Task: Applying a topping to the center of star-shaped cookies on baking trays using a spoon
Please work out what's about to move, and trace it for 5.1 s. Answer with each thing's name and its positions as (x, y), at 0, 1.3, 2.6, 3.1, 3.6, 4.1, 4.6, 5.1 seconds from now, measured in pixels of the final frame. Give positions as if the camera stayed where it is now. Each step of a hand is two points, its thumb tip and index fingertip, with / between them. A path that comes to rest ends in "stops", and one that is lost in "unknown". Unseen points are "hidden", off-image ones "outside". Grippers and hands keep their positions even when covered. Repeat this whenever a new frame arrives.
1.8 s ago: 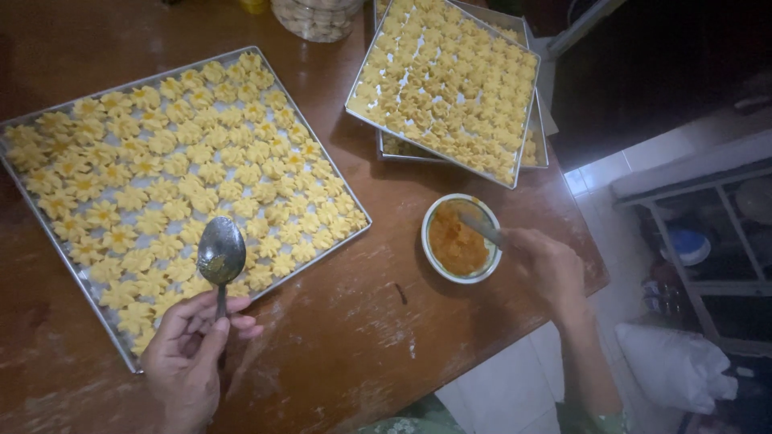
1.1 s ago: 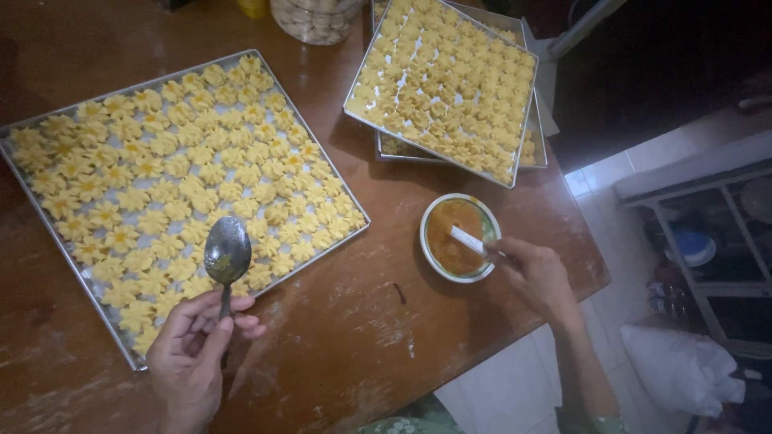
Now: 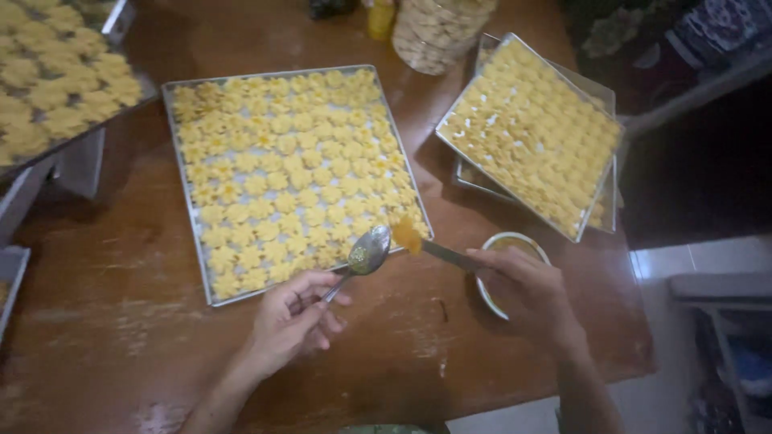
metal spoon: (359, 262) (293, 265) (268, 260) (288, 266) stops
small metal knife: (454, 257) (343, 240) (353, 245) (341, 246) (343, 243) (332, 246) (338, 242) (339, 238)
left hand: (328, 303)/(339, 281) (281, 312)/(285, 289) (263, 308)/(266, 285) (271, 311)/(277, 286) (271, 311)/(277, 289) (274, 313)/(279, 289) (273, 313)/(278, 291) (272, 312)/(277, 295)
right hand: (481, 272)/(471, 258) (380, 256)/(372, 244) (396, 266)/(382, 253) (399, 260)/(372, 252) (392, 256)/(368, 245) (399, 258)/(364, 250) (396, 254)/(368, 245) (399, 249)/(372, 244)

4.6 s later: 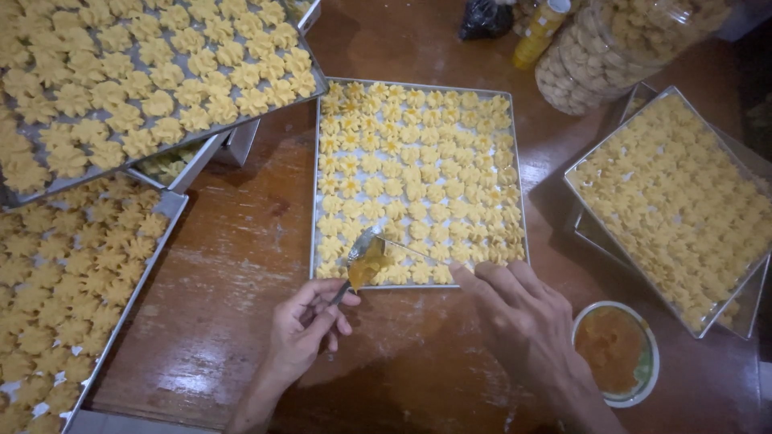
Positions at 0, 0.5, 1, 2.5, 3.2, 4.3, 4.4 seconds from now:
metal spoon: (357, 266) (356, 266) (355, 267) (301, 247) (302, 247) (325, 255) (325, 255)
small metal knife: (425, 256) (427, 253) (424, 252) (366, 208) (366, 207) (386, 239) (386, 240)
left hand: (336, 306)/(344, 286) (336, 305)/(344, 289) (335, 307)/(343, 285) (293, 293)/(295, 272) (293, 293)/(294, 272) (308, 299)/(312, 278) (307, 300)/(313, 277)
right hand: (481, 283)/(456, 267) (486, 279)/(460, 267) (488, 284)/(455, 263) (426, 228)/(390, 214) (405, 228)/(398, 220) (440, 256)/(413, 245) (439, 258)/(415, 246)

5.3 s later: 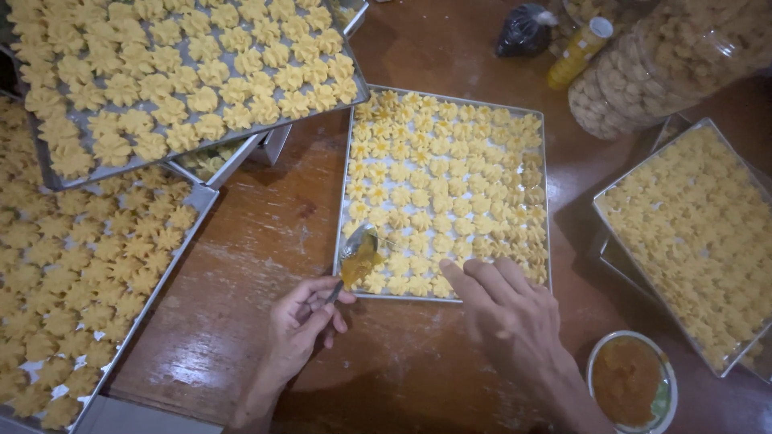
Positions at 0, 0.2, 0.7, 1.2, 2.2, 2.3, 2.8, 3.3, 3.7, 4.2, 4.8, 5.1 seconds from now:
metal spoon: (351, 263) (351, 262) (354, 263) (352, 260) (354, 254) (353, 254) (341, 249) stops
small metal knife: (420, 254) (421, 251) (426, 244) (431, 235) (423, 236) (423, 236) (425, 227) (412, 223) (416, 224) (412, 222) (416, 227) (411, 221)
left hand: (331, 305)/(339, 283) (330, 305)/(338, 285) (333, 306)/(339, 286) (332, 304)/(338, 282) (331, 297)/(341, 275) (330, 298)/(339, 275) (322, 292)/(328, 271) stops
right hand: (483, 285)/(448, 264) (479, 281)/(448, 261) (475, 270)/(452, 254) (483, 260)/(462, 249) (474, 251)/(452, 244) (477, 252)/(449, 242) (486, 254)/(455, 237) (454, 247)/(439, 235) (451, 248)/(443, 237) (446, 251)/(439, 237) (450, 257)/(441, 239) (450, 258)/(439, 235)

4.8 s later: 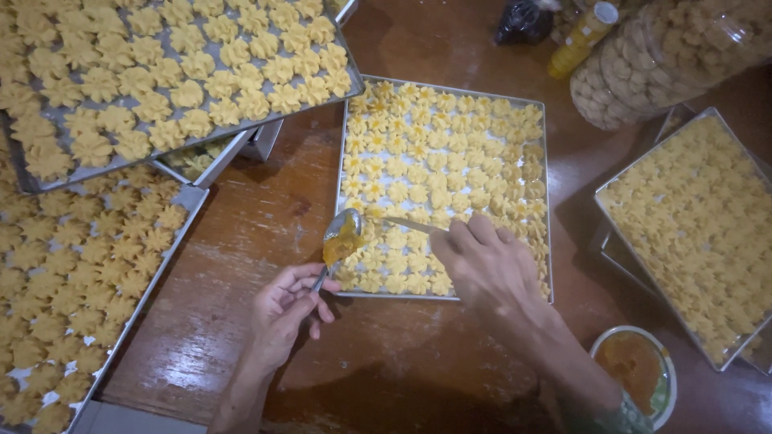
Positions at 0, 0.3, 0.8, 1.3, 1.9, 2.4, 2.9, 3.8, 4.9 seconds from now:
small metal knife: (415, 224) (410, 219) (413, 223) (415, 248) (411, 250) (410, 248) (409, 240) (437, 214) (429, 205)
right hand: (450, 255)/(441, 237) (451, 257)/(439, 233) (455, 252)/(442, 231) (473, 268)/(448, 257) (476, 280)/(442, 261) (474, 267)/(442, 255) (472, 264)/(443, 251) (495, 243)/(463, 224) (465, 236)/(456, 219)

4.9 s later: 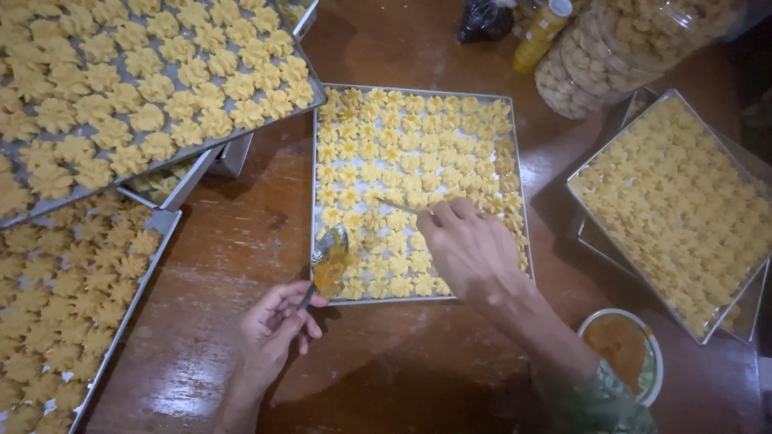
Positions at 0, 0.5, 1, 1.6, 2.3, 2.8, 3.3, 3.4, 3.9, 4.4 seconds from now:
metal spoon: (324, 263) (324, 263) (325, 263) (329, 265) (330, 265) (332, 267) (333, 266) (333, 266) (333, 267) (341, 270)
small metal knife: (404, 207) (414, 207) (391, 253) (391, 251) (393, 251) (393, 253) (397, 251) (397, 251) (398, 253) (405, 244)
right hand: (442, 235)/(432, 219) (459, 239)/(441, 215) (452, 264)/(424, 260) (457, 262)/(421, 259) (456, 266)/(422, 259) (448, 263)/(422, 260) (455, 264)/(427, 257) (450, 268)/(424, 258) (466, 272)/(426, 260) (463, 264)/(435, 252)

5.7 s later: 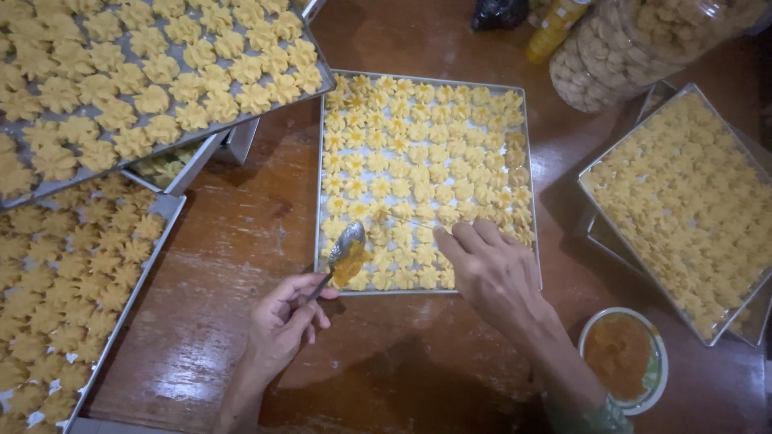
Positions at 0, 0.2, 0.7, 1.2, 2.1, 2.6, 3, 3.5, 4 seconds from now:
small metal knife: (416, 223) (412, 222) (419, 220) (406, 250) (404, 249) (403, 252) (406, 246) (413, 237) (439, 213)
right hand: (459, 239)/(441, 231) (453, 240)/(441, 233) (470, 238)/(451, 232) (471, 269)/(440, 261) (465, 275)/(433, 258) (466, 270)/(432, 259) (472, 268)/(433, 253) (471, 264)/(440, 247) (478, 232)/(467, 231)

